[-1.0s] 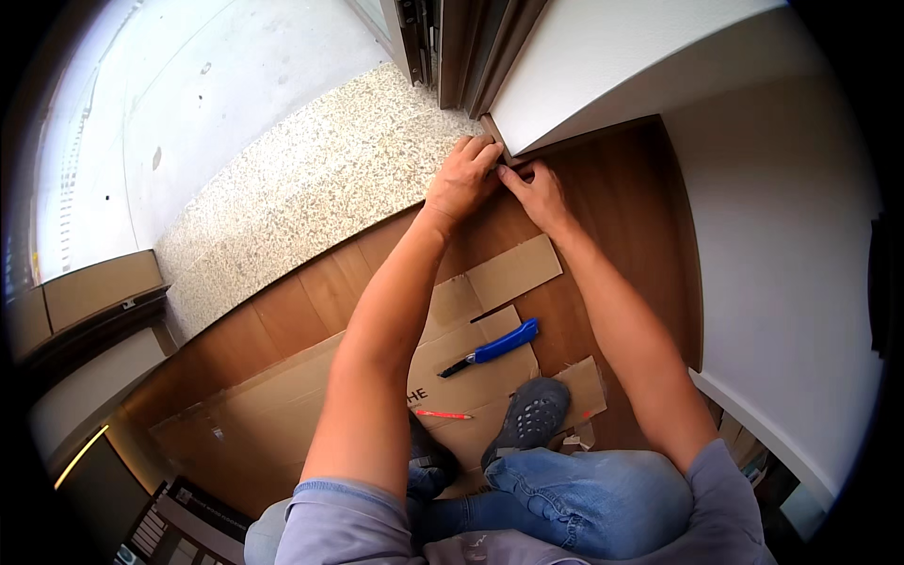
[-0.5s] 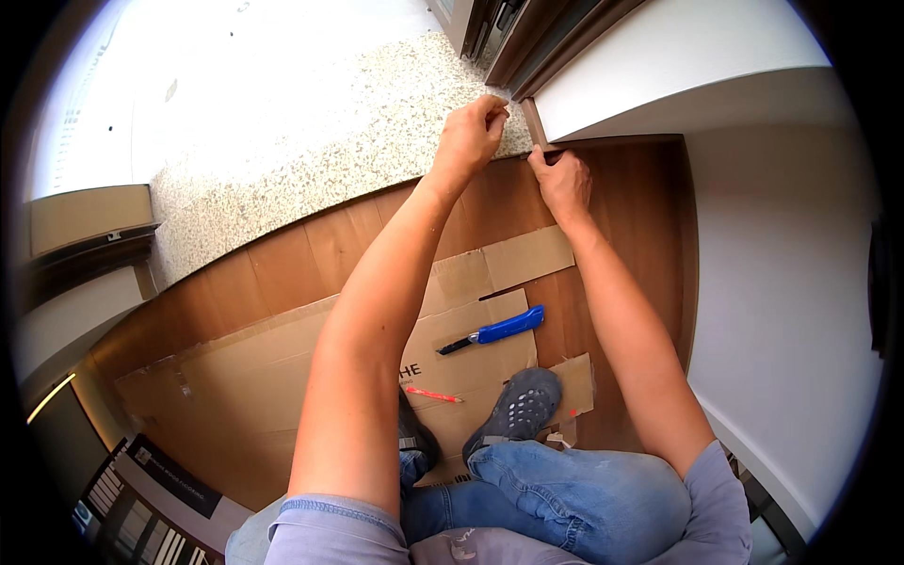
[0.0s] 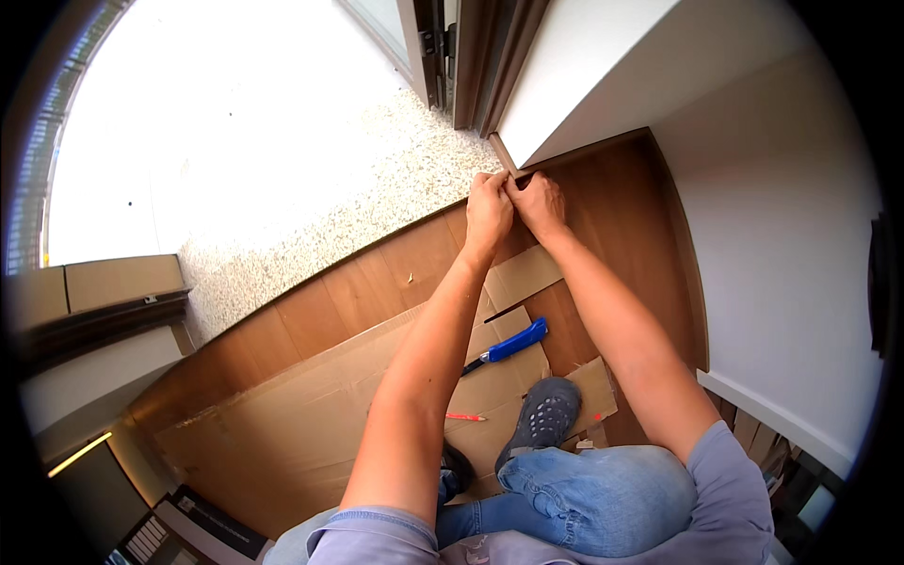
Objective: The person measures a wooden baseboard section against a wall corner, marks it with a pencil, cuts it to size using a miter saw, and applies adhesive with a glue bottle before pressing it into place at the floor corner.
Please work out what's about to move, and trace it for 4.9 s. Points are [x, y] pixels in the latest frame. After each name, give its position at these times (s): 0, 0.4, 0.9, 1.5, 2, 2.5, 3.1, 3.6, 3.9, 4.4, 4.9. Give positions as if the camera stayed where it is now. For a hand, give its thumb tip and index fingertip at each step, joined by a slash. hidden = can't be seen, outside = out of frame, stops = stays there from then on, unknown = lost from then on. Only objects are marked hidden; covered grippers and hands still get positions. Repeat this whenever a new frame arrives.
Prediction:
left hand: [499, 183]/[503, 171] [471, 235]/[476, 221] [341, 564]/[336, 538] [374, 468]/[384, 461] outside outside/[143, 550] unknown
right hand: [502, 177]/[526, 186] [495, 181]/[515, 187] [537, 282]/[538, 277] [673, 505]/[681, 482] outside outside outside outside outside outside outside

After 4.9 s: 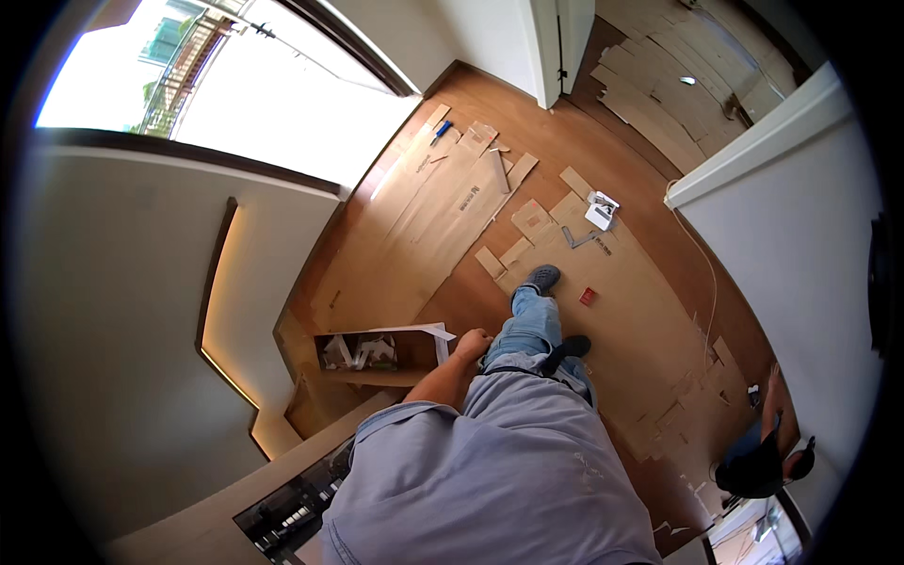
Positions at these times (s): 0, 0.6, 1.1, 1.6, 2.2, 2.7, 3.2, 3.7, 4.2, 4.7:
red pencil: [438, 160] [438, 160] [438, 160] [438, 160] [438, 160] [438, 160] [429, 180] hidden hidden hidden
short wooden baseboard piece: [500, 171] [500, 171] [500, 171] [500, 171] [500, 171] [500, 171] [490, 178] [522, 248] hidden hidden
left hand: [487, 336]/[484, 340] [491, 330]/[491, 335] [472, 284]/[463, 293] [484, 273]/[481, 273] [394, 259]/[394, 262] [422, 175]/[423, 174] [421, 186]/[421, 186] [389, 238]/[387, 240] [477, 237]/[476, 240] [575, 248]/[574, 251]
right hand: [635, 458]/[629, 458] [681, 358]/[681, 351] [598, 447]/[593, 447] [552, 431]/[553, 428] [572, 358]/[570, 356] [507, 226]/[511, 229] [483, 207]/[488, 209] [503, 273]/[505, 281] [573, 383]/[567, 383] [515, 451]/[511, 450]

